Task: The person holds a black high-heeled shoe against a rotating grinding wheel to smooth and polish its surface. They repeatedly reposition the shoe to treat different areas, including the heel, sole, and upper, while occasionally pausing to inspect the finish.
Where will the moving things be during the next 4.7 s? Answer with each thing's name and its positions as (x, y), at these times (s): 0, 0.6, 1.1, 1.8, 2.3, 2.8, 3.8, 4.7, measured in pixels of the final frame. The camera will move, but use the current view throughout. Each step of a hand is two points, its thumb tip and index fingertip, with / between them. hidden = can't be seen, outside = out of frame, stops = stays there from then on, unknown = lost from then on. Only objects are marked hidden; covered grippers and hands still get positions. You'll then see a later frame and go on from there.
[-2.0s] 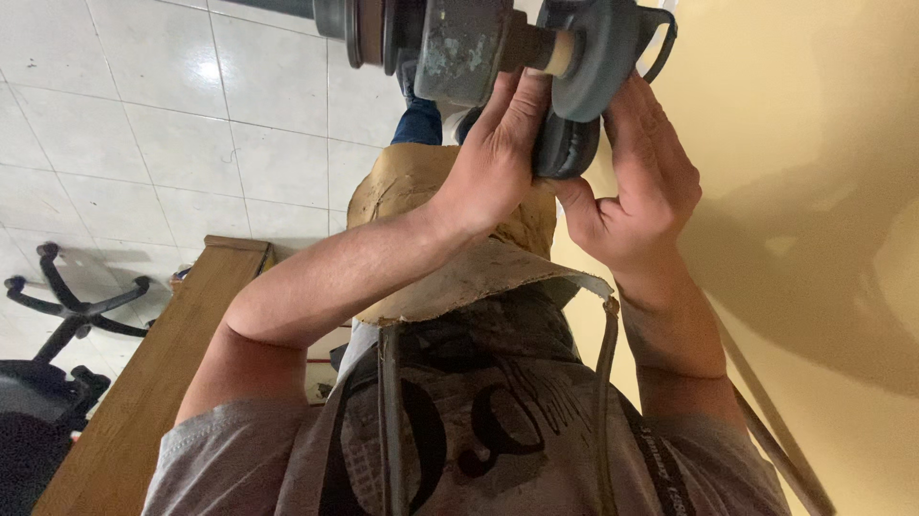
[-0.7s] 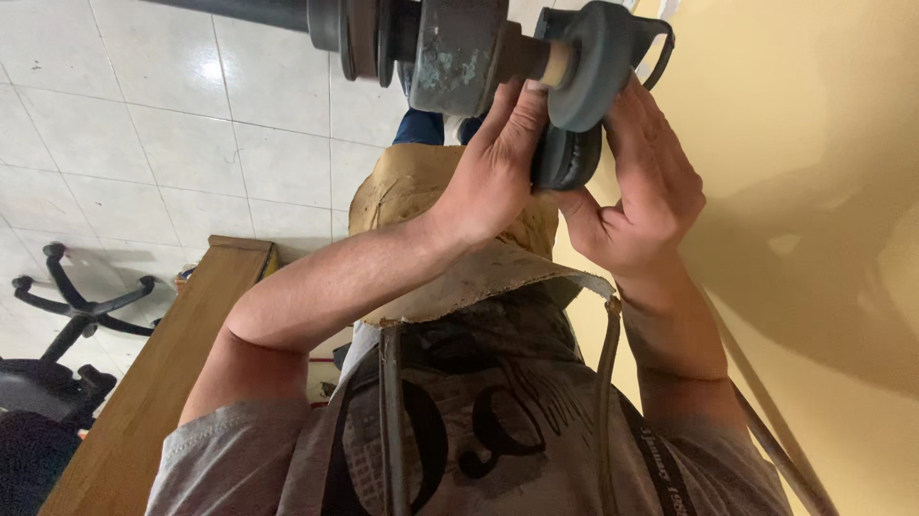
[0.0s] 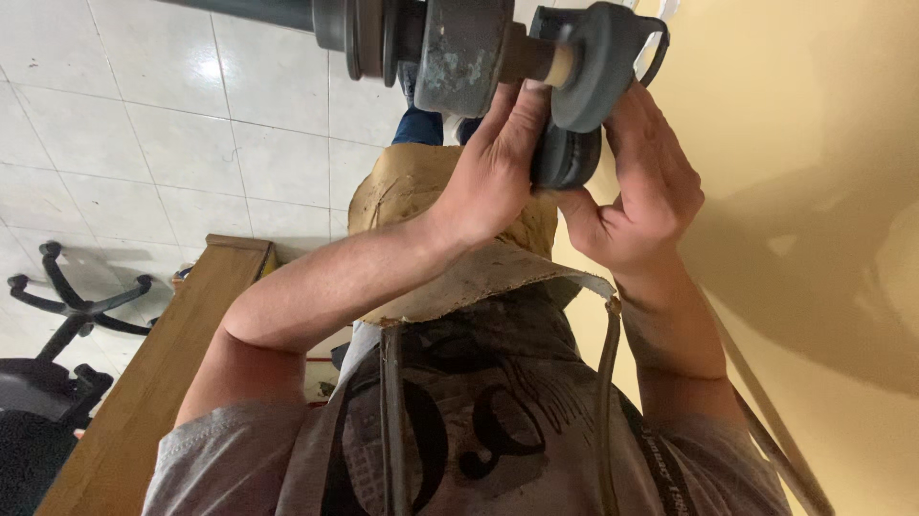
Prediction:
black high-heeled shoe: (570, 145) (571, 143) (575, 147) (602, 127) (558, 118) (560, 131) (573, 139) (571, 151)
left hand: (537, 86)/(565, 44) (537, 77)/(566, 36) (543, 95)/(578, 55) (540, 173)/(600, 80) (518, 130)/(548, 63) (522, 105)/(552, 52) (543, 84)/(587, 52) (536, 83)/(567, 34)
right hand: (551, 181)/(605, 90) (550, 164)/(613, 85) (559, 185)/(604, 108) (571, 235)/(585, 203) (559, 193)/(570, 130) (564, 179)/(584, 102) (568, 155)/(608, 90) (551, 167)/(601, 87)

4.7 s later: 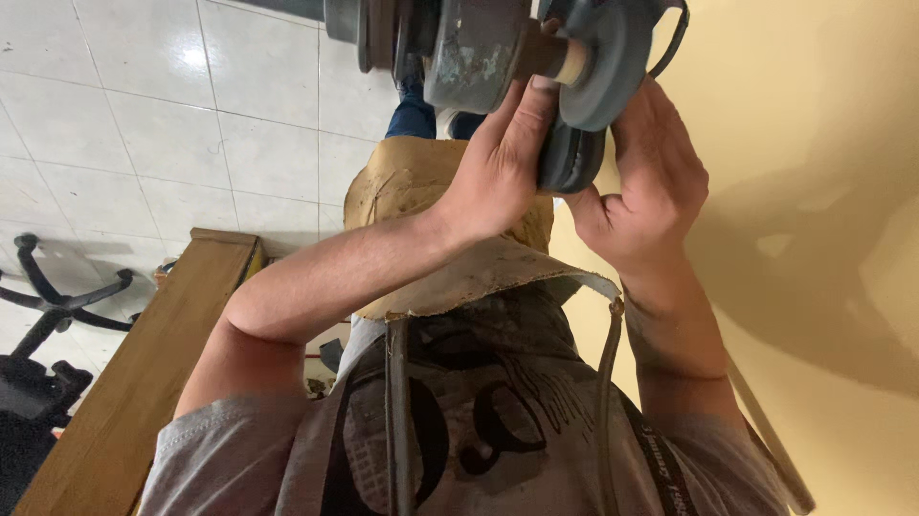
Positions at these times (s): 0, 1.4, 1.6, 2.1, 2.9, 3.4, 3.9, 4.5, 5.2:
black high-heeled shoe: (574, 145) (583, 143) (583, 139) (583, 143) (584, 147) (603, 134) (645, 197) (638, 266) (597, 255)
left hand: (542, 76)/(571, 27) (548, 95)/(571, 37) (550, 79)/(585, 41) (548, 93)/(575, 45) (550, 103)/(572, 57) (552, 170)/(569, 107) (573, 255)/(648, 147) (551, 378)/(637, 220) (542, 371)/(596, 212)
right hand: (556, 160)/(607, 81) (579, 148)/(614, 91) (561, 157)/(612, 81) (567, 166)/(615, 89) (575, 170)/(614, 94) (570, 228)/(606, 181) (590, 288)/(618, 260) (582, 353)/(604, 320) (581, 331)/(590, 284)

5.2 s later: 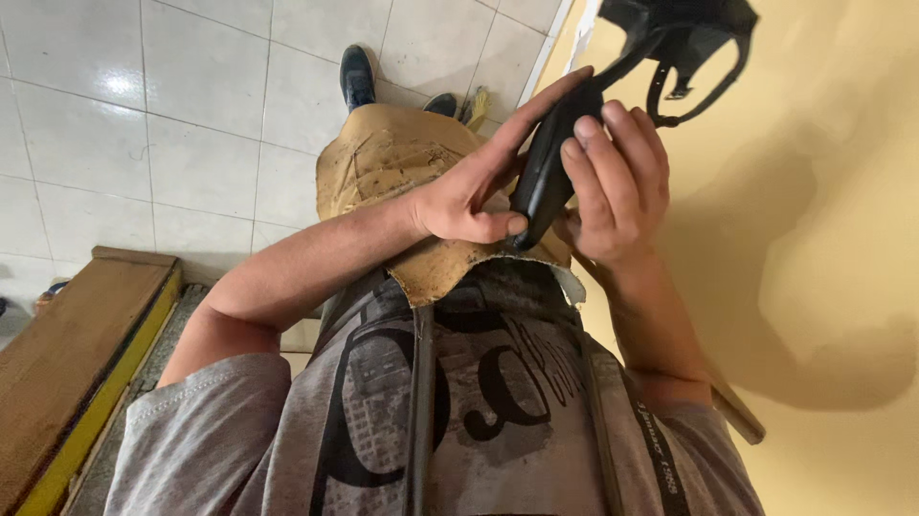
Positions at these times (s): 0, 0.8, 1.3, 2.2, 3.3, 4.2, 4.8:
black high-heeled shoe: (577, 106) (556, 98) (558, 100) (563, 104) (562, 112) (569, 108) (574, 115)
left hand: (530, 226)/(572, 78) (524, 109)/(552, 71) (529, 98)/(548, 58) (534, 93)/(548, 54) (535, 89)/(538, 50) (546, 113)/(551, 57) (545, 153)/(563, 80)
right hand: (563, 194)/(569, 145) (559, 145)/(575, 105) (568, 147)/(581, 94) (573, 111)/(590, 78) (559, 114)/(583, 77) (569, 129)/(596, 99) (575, 171)/(598, 140)

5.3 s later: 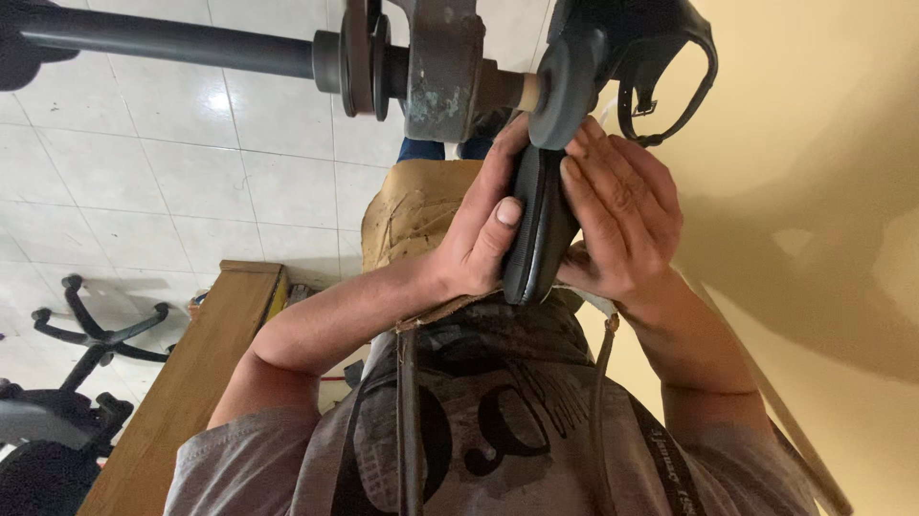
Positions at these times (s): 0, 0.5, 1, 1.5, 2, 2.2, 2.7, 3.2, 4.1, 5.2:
black high-heeled shoe: (543, 169) (544, 171) (542, 176) (546, 180) (545, 185) (545, 182) (553, 187) (622, 233) (577, 293) (530, 228)
left hand: (515, 210)/(538, 116) (518, 205)/(539, 113) (519, 197)/(524, 114) (522, 188)/(523, 113) (516, 219)/(520, 132) (521, 193)/(523, 116) (528, 238)/(538, 130) (541, 348)/(580, 233) (497, 416)/(532, 312) (522, 294)/(529, 192)
right hand: (551, 210)/(556, 165) (544, 209)/(555, 157) (536, 208)/(553, 146) (540, 209)/(555, 148) (552, 228)/(556, 159) (551, 213)/(556, 151) (564, 237)/(566, 180) (608, 304)/(602, 292) (569, 334)/(554, 330) (546, 241)/(534, 239)

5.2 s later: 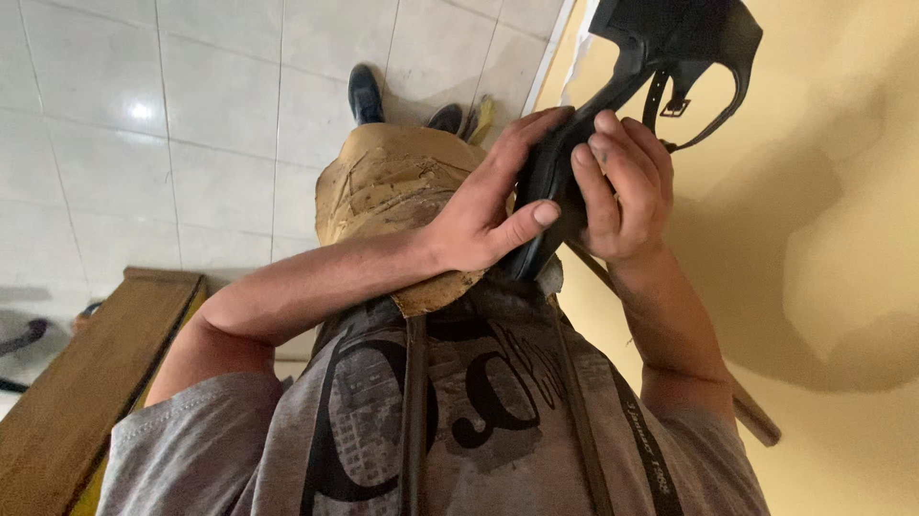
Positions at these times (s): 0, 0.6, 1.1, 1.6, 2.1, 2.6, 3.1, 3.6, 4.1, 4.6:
black high-heeled shoe: (566, 143) (564, 104) (566, 99) (562, 90) (569, 85) (574, 81) (574, 87) stops
left hand: (553, 212)/(562, 114) (548, 215)/(541, 94) (565, 217)/(543, 74) (570, 208)/(538, 59) (580, 200)/(543, 53) (591, 189)/(542, 48) (590, 192)/(540, 53) (586, 189)/(530, 64) (591, 192)/(534, 60) (593, 186)/(534, 56)
right hand: (578, 159)/(573, 149) (578, 140)/(570, 135) (587, 118)/(582, 102) (591, 120)/(581, 95) (598, 102)/(591, 77) (602, 103)/(596, 62) (599, 102)/(597, 64) (599, 102)/(597, 58) (592, 99)/(599, 62) (600, 104)/(598, 68)

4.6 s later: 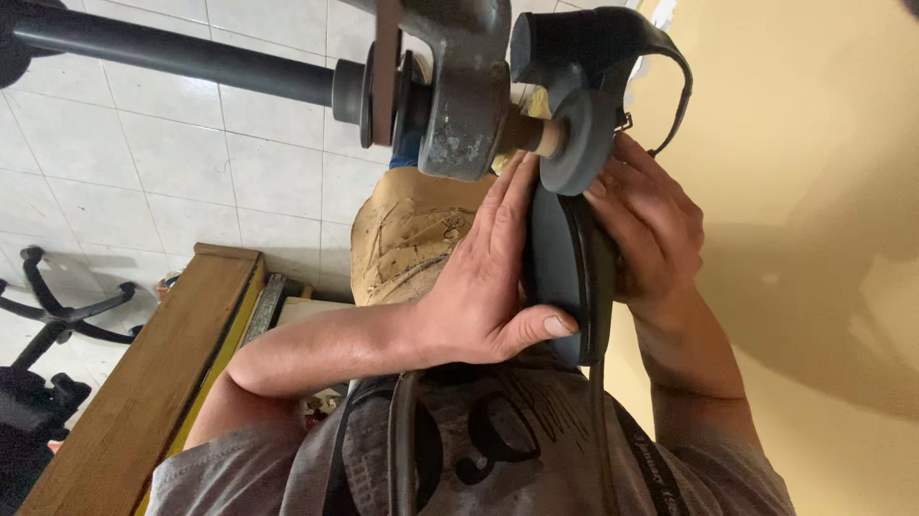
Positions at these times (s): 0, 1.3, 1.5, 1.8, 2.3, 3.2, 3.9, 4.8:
black high-heeled shoe: (564, 214) (556, 222) (564, 214) (572, 216) (583, 228) (564, 221) stops
left hand: (565, 330)/(524, 161) (553, 374)/(536, 190) (545, 367)/(542, 197) (537, 364)/(549, 203) (535, 315)/(556, 231) (551, 333)/(542, 198) (548, 325)/(535, 181) (558, 323)/(536, 178)
right hand: (587, 229)/(588, 186) (585, 241)/(577, 243) (589, 237)/(578, 249) (589, 269)/(573, 259) (584, 293)/(566, 289) (584, 235)/(580, 236) (589, 249)/(580, 221) (593, 251)/(588, 209)

